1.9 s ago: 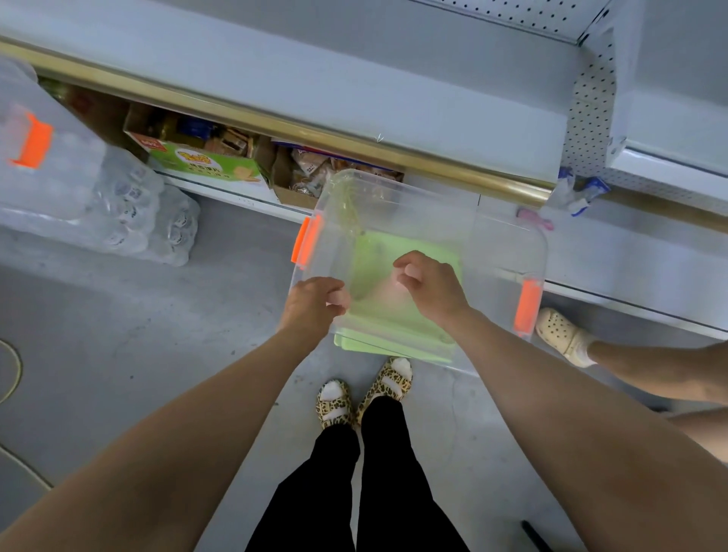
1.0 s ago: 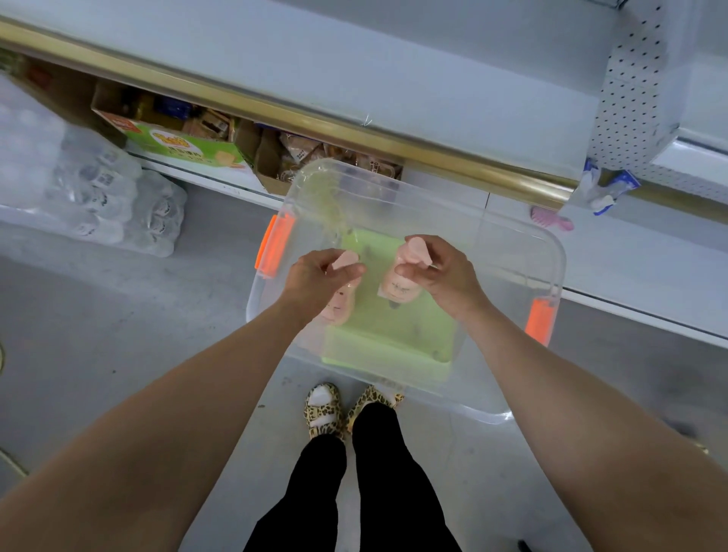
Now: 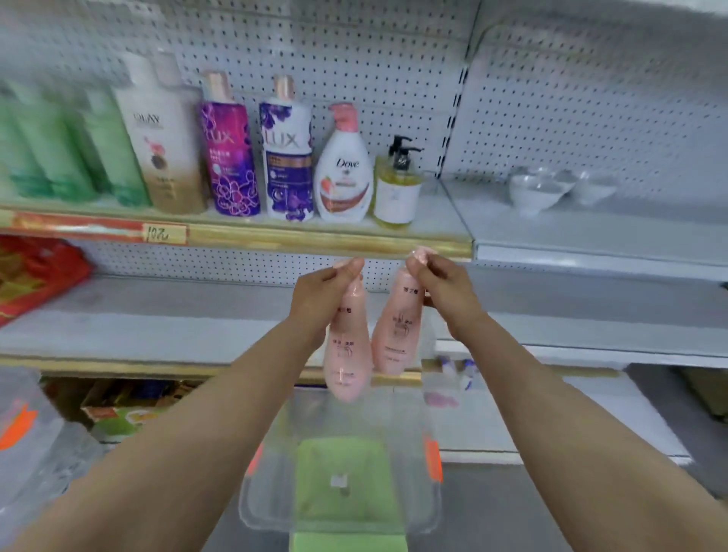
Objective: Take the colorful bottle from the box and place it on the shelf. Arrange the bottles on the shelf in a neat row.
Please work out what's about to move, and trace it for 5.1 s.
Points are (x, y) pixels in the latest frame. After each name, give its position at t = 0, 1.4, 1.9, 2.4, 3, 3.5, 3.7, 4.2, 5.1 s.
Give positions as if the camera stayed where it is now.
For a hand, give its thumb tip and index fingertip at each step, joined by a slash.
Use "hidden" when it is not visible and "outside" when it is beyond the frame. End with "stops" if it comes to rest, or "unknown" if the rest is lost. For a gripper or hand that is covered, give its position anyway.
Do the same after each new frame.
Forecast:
pink pump bottle: (399, 319) (449, 178) (443, 172) (446, 143) stops
pink pump bottle: (348, 339) (428, 231) (436, 220) (453, 199) (460, 176) (448, 179) (449, 179) (448, 179) (437, 172)
left hand: (364, 262)/(360, 276) (437, 154)/(425, 172) (458, 135)/(434, 155) (486, 110)/(465, 133) (437, 187)/(419, 172) (425, 194)/(417, 171) (424, 195)/(417, 171) (428, 196)/(418, 169) (88, 136)/(63, 102)
right hand: (408, 261)/(408, 272) (448, 155)/(454, 125) (442, 151)/(450, 124) (446, 187)/(439, 171) (454, 176)/(457, 158) (443, 175)/(451, 157) (444, 177)/(456, 160) (444, 176)/(453, 161) (161, 140)/(206, 114)

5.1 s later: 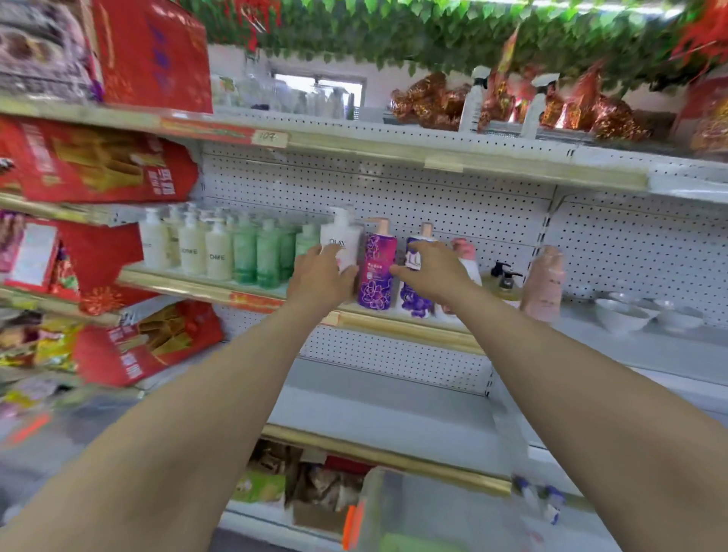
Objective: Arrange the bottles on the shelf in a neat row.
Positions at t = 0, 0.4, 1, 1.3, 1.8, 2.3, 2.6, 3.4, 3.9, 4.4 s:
cream ZYOME pump bottle: (218, 250) (218, 250) (218, 250) (218, 250) (210, 250) (210, 250) (207, 248) (195, 250) stops
left hand: (354, 263)/(338, 243) (280, 246)/(266, 227) (198, 209)/(191, 193) (179, 218)/(181, 198) (185, 236)/(190, 206) (189, 239)/(191, 212) (187, 239)/(188, 211) (158, 237)/(155, 218) (166, 238)/(155, 224) (161, 236)/(148, 223)
right hand: (389, 267)/(406, 252) (312, 244)/(335, 225) (235, 207)/(255, 192) (201, 219)/(225, 203) (196, 236)/(221, 214) (203, 241)/(219, 219) (203, 241)/(219, 219) (175, 234)/(186, 211) stops

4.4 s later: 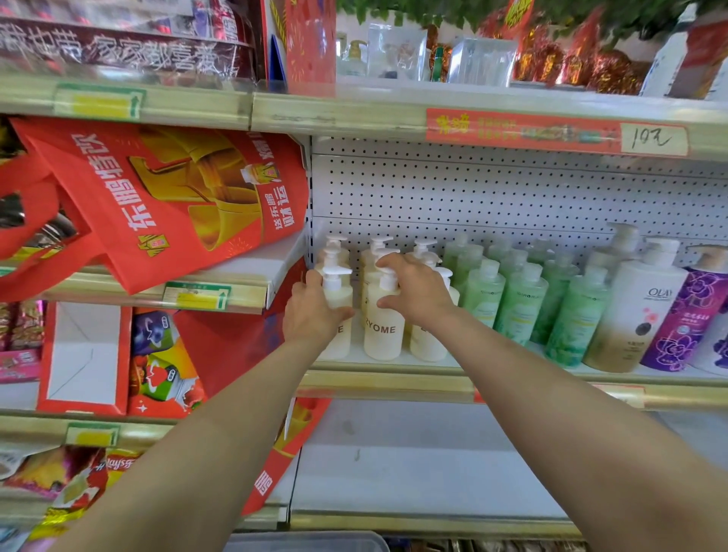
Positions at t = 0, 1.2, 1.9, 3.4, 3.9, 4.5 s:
green bottle: (481, 300) (481, 300) (481, 300) (484, 317) stops
left hand: (354, 309)/(322, 288) (400, 313)/(399, 269) (407, 313)/(400, 270) (459, 311)/(449, 265) (513, 303)/(500, 242) (504, 308)/(501, 256)
right hand: (378, 302)/(379, 264) (427, 311)/(433, 268) (426, 310)/(433, 268) (482, 299)/(475, 265) (525, 305)/(513, 263) (536, 302)/(516, 260)

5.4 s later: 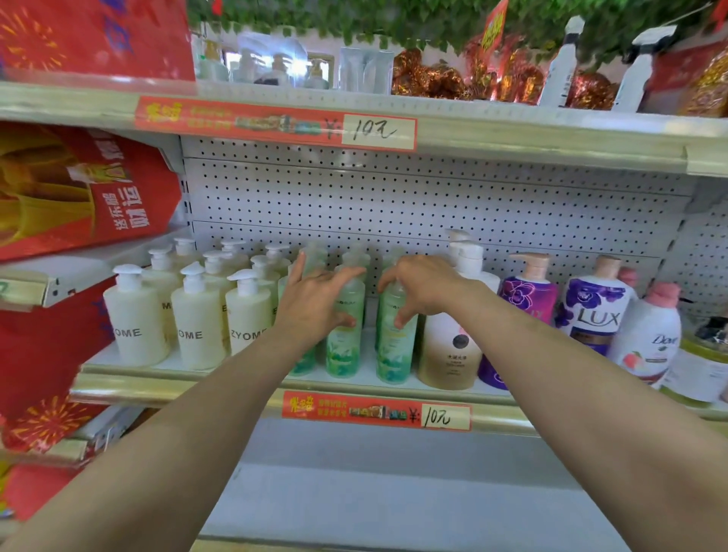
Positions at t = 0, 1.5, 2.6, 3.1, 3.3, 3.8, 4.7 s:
white and gold Olay bottle: (455, 328) (460, 322) (459, 322) (456, 324) (455, 322) (458, 325) (471, 326)
magenta Lux bottle: (521, 313) (521, 313) (521, 313) (521, 313) (521, 313) (521, 313) (529, 331)
left hand: (360, 320)/(363, 263) (415, 303)/(407, 262) (416, 300)/(402, 262) (414, 301)/(399, 265) (418, 298)/(400, 265) (421, 301)/(403, 265) (486, 315)/(480, 264)
right hand: (392, 327)/(377, 287) (437, 271)/(465, 229) (437, 282)/(458, 262) (439, 282)/(455, 257) (439, 281)/(454, 254) (440, 283)/(458, 257) (523, 296)/(539, 245)

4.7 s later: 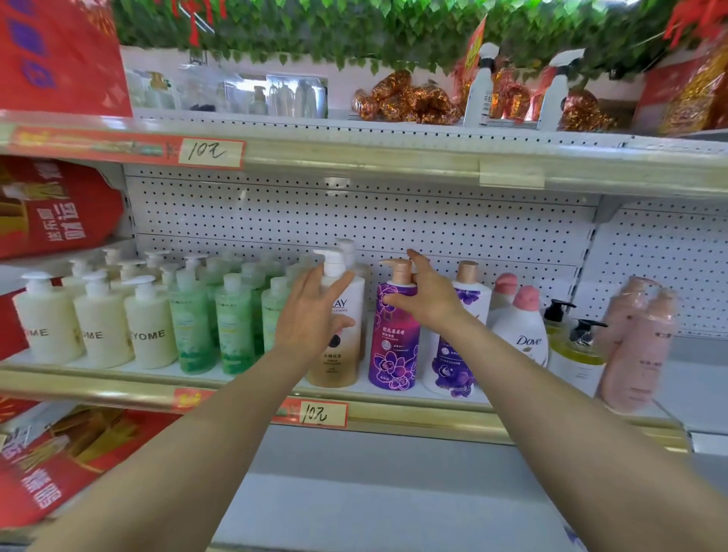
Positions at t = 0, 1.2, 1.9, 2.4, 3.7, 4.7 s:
magenta Lux bottle: (395, 332) (392, 333) (393, 333) (394, 333) (391, 334) (379, 326)
white Dove bottle with pink pump: (520, 333) (520, 333) (520, 333) (520, 333) (520, 333) (522, 349)
left hand: (352, 317)/(348, 270) (346, 315)/(346, 275) (387, 325)/(385, 280) (408, 331)/(405, 278) (417, 323)/(415, 272) (474, 327)/(470, 279)
right hand: (384, 299)/(407, 252) (395, 307)/(393, 264) (435, 268)/(460, 228) (457, 321)/(454, 260) (454, 320)/(445, 262) (514, 324)/(524, 298)

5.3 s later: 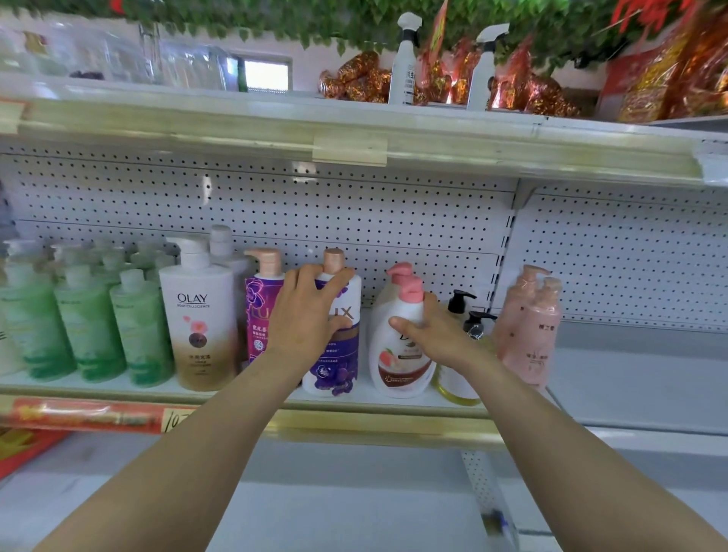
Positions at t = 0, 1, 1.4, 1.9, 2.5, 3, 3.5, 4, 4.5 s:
pink pump bottle: (533, 336) (533, 336) (533, 336) (533, 336) (533, 336) (533, 336) (533, 336) (533, 336) (527, 349)
yellow bottle with black pump: (463, 368) (463, 368) (463, 368) (463, 368) (475, 366) (469, 365) (468, 364) (468, 365) (493, 373)
left hand: (346, 316)/(342, 265) (347, 319)/(341, 269) (344, 317)/(341, 268) (412, 357)/(406, 315) (411, 351)/(416, 292) (410, 352)/(416, 297) (409, 352)/(415, 298) (409, 350)/(416, 297) (474, 377)/(477, 323)
right hand: (389, 316)/(409, 298) (388, 313)/(400, 297) (386, 312)/(398, 296) (452, 324)/(484, 282) (443, 350)/(467, 322) (441, 350)/(460, 320) (441, 348)/(465, 320) (437, 347)/(473, 318) (526, 327)/(553, 322)

